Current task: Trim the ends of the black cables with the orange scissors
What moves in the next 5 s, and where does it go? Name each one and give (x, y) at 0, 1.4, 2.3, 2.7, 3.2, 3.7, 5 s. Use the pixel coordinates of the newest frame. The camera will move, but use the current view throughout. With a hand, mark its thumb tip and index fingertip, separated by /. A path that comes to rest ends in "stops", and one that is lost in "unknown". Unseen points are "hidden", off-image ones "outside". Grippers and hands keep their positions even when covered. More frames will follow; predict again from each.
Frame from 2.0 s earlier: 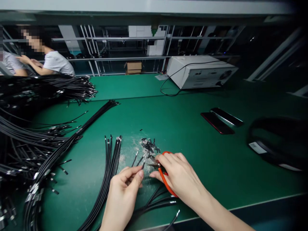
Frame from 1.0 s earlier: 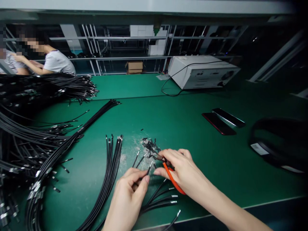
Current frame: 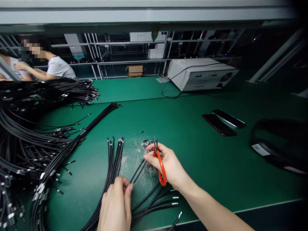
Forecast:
orange-handled scissors: (160, 164) (156, 179) (165, 176) (166, 178) (172, 168) (165, 170) (164, 179)
black cable: (134, 182) (140, 185) (142, 181) (144, 181) (145, 180) (141, 178) (143, 181)
left hand: (131, 180)/(131, 186) (146, 177)/(152, 172) (151, 169)/(152, 175) (152, 168)/(152, 174) (151, 169)/(153, 174) (149, 169)/(149, 174) (151, 168)/(149, 176)
right hand: (146, 156)/(147, 150) (158, 173)/(148, 166) (160, 171)/(167, 172) (158, 174)/(167, 172) (159, 160)/(157, 161) (150, 160)/(152, 167) (157, 173)/(165, 172)

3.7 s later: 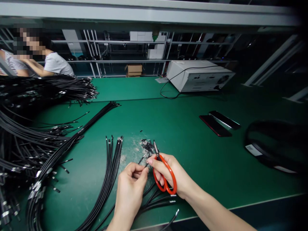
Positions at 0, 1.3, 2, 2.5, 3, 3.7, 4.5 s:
orange-handled scissors: (163, 168) (162, 177) (166, 173) (166, 175) (167, 179) (168, 175) (161, 174)
left hand: (148, 168)/(147, 172) (150, 167)/(147, 174) (150, 169)/(147, 174) (147, 172)/(149, 176) (145, 176)/(148, 178) (147, 171)/(146, 171) (146, 169)/(147, 172)
right hand: (149, 159)/(150, 165) (155, 171)/(162, 171) (152, 164)/(155, 168) (150, 166)/(150, 170) (149, 170)/(150, 169) (154, 169)/(157, 167) (154, 168)/(159, 169)

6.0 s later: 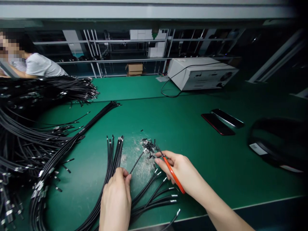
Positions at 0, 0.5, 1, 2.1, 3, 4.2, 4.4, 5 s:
orange-handled scissors: (170, 169) (163, 160) (163, 159) (152, 168) (160, 169) (165, 158) (163, 162) (163, 164)
black cable: (130, 173) (138, 167) (140, 168) (139, 175) (141, 173) (142, 172) (141, 171) (137, 173)
left hand: (126, 175)/(127, 178) (141, 161)/(145, 166) (144, 163)/(145, 164) (144, 168)/(148, 168) (148, 163)/(148, 169) (147, 164)/(148, 167) (147, 164)/(147, 167) (144, 166)/(146, 170)
right hand: (155, 159)/(154, 159) (150, 149)/(151, 154) (149, 153)/(151, 144) (154, 164)/(144, 154) (155, 166)/(159, 164) (152, 149)/(152, 150) (149, 154)/(149, 148) (147, 158)/(150, 149)

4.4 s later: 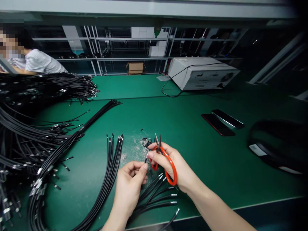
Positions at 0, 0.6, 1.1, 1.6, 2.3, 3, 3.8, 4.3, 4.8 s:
orange-handled scissors: (164, 162) (164, 164) (165, 164) (166, 161) (166, 164) (160, 168) stops
right hand: (150, 153)/(150, 148) (148, 157)/(151, 148) (148, 158)/(152, 148) (151, 155)/(153, 147) (152, 155)/(152, 150) (151, 168)/(155, 159) (154, 163)/(161, 164) (153, 167)/(160, 163) (155, 164)/(161, 163)

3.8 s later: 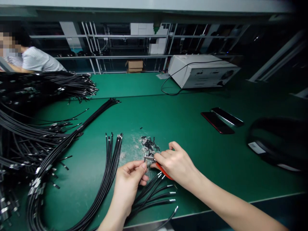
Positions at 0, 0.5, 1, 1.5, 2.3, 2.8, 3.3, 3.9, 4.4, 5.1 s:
orange-handled scissors: (159, 166) (161, 166) (161, 166) (165, 166) (164, 169) (166, 167) (169, 163) (161, 169) (171, 162) (190, 159)
small bundle of black cables: (103, 193) (103, 193) (103, 193) (103, 193) (103, 193) (103, 193) (103, 193) (98, 200) (91, 202) (77, 222)
black cable: (142, 171) (142, 172) (143, 172) (142, 171) (142, 174) (145, 172) (144, 177) hidden hidden hidden
left hand: (147, 163)/(146, 163) (147, 163)/(149, 166) (148, 164)/(150, 169) (149, 164)/(149, 166) (151, 167)/(151, 169) (152, 166)/(150, 166) (152, 172)/(157, 172) (102, 190)/(98, 188) (97, 189)/(96, 191) (92, 192)/(94, 187)
right hand: (153, 162)/(161, 163) (152, 165)/(159, 161) (154, 162)/(160, 162) (150, 157)/(149, 158) (154, 160)/(154, 162) (156, 166)/(160, 161) (158, 157)/(162, 156) (147, 160)/(151, 156) (166, 154)/(168, 147) (136, 154)/(130, 144)

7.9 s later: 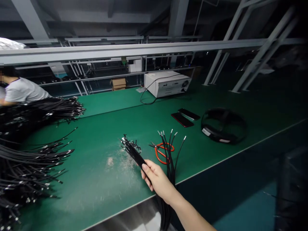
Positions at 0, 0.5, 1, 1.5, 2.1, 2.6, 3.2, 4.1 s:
long bundle of black cables: (153, 180) (144, 174) (117, 169) (119, 173) (120, 178) (120, 177) (120, 172) (119, 173)
right hand: (143, 164)/(142, 169) (138, 168)/(138, 176) unknown

